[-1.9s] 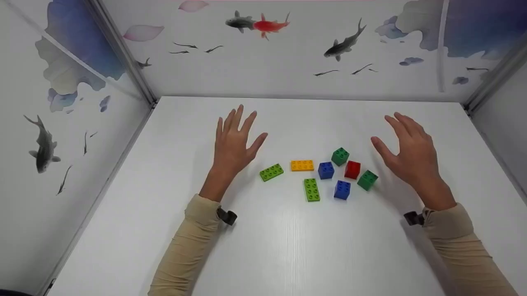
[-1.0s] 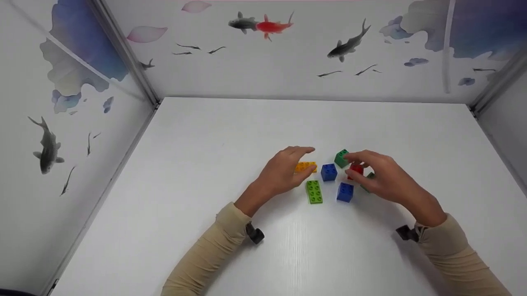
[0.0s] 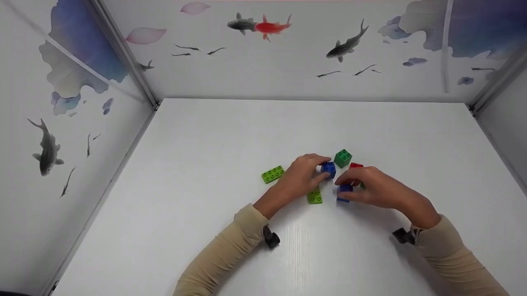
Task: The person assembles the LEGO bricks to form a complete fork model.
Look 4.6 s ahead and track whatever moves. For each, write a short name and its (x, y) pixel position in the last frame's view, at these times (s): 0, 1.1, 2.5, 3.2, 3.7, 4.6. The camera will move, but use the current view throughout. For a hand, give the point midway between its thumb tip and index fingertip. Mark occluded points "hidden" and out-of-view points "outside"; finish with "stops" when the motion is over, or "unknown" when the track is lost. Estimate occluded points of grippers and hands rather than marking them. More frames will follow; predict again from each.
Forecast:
blue square brick: (329, 170) (310, 175) (307, 189) stops
blue square brick: (344, 192) (339, 191) (329, 178) (310, 181) stops
left hand: (333, 168) (316, 175) (312, 189) stops
right hand: (341, 193) (339, 190) (328, 182) (311, 183) stops

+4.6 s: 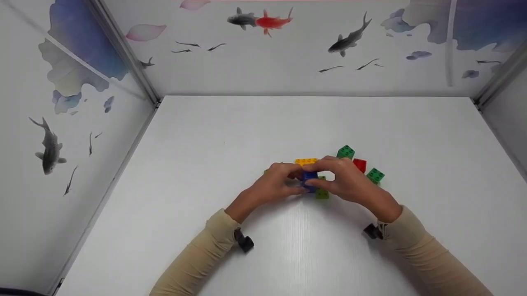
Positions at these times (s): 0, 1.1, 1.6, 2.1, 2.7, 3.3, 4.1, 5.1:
blue square brick: (309, 188) (310, 188) (305, 183) (293, 173) (286, 167) stops
blue square brick: (310, 178) (310, 177) (305, 173) (292, 162) (286, 157) stops
lime green flat plate: (267, 171) (267, 171) (267, 171) (267, 171) (272, 166) (269, 164) (264, 170) (299, 188)
left hand: (312, 183) (312, 183) (306, 183) (295, 173) (284, 163) (275, 164) (268, 172) (301, 190)
right hand: (310, 179) (309, 179) (317, 178) (321, 189) (319, 190) (322, 189) (325, 190) (327, 193)

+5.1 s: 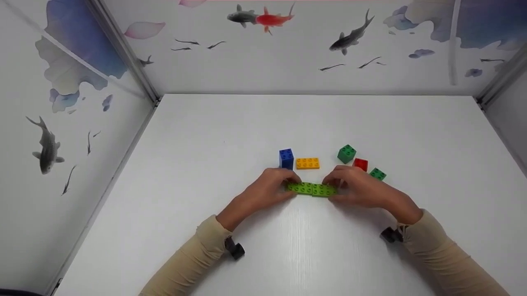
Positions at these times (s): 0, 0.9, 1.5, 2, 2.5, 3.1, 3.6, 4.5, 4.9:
dark green square brick: (377, 174) (377, 174) (377, 174) (377, 174) (377, 174) (374, 178) (368, 181) (347, 183) (342, 186)
right hand: (329, 193) (328, 193) (329, 192) (347, 174) (369, 168) (372, 179) (368, 183) (348, 186) (344, 188)

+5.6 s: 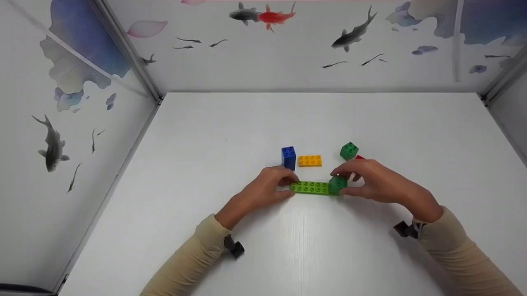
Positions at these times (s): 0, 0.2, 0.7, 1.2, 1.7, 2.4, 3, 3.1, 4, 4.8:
right hand: (339, 186) (339, 185) (338, 188) (338, 188) (338, 188) (338, 187) (338, 180) (342, 175) (360, 165) (359, 166)

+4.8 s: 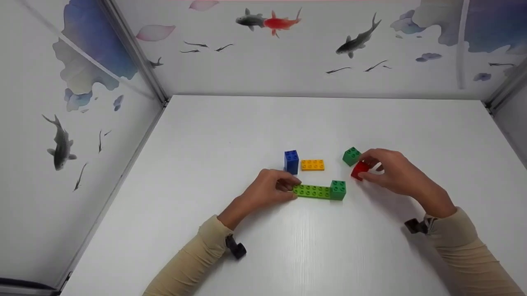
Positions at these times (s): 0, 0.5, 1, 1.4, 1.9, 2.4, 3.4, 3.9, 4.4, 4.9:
red square brick: (360, 170) (355, 170) (349, 168) (344, 165) (332, 171) (325, 179) (321, 186) stops
right hand: (362, 171) (356, 171) (353, 170) (349, 167) (339, 173) (332, 182) (326, 188) stops

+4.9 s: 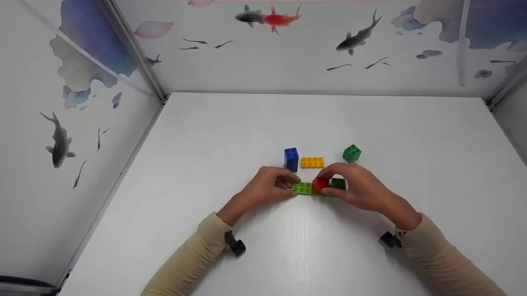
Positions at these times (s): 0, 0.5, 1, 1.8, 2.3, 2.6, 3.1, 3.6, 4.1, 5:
dark green square brick: (352, 153) (352, 153) (352, 153) (352, 153) (352, 153) (352, 153) (352, 153) (352, 154) (354, 161) (341, 157)
right hand: (324, 188) (322, 187) (322, 187) (322, 187) (323, 186) (325, 185) (348, 159) (353, 156) (354, 161) (346, 154)

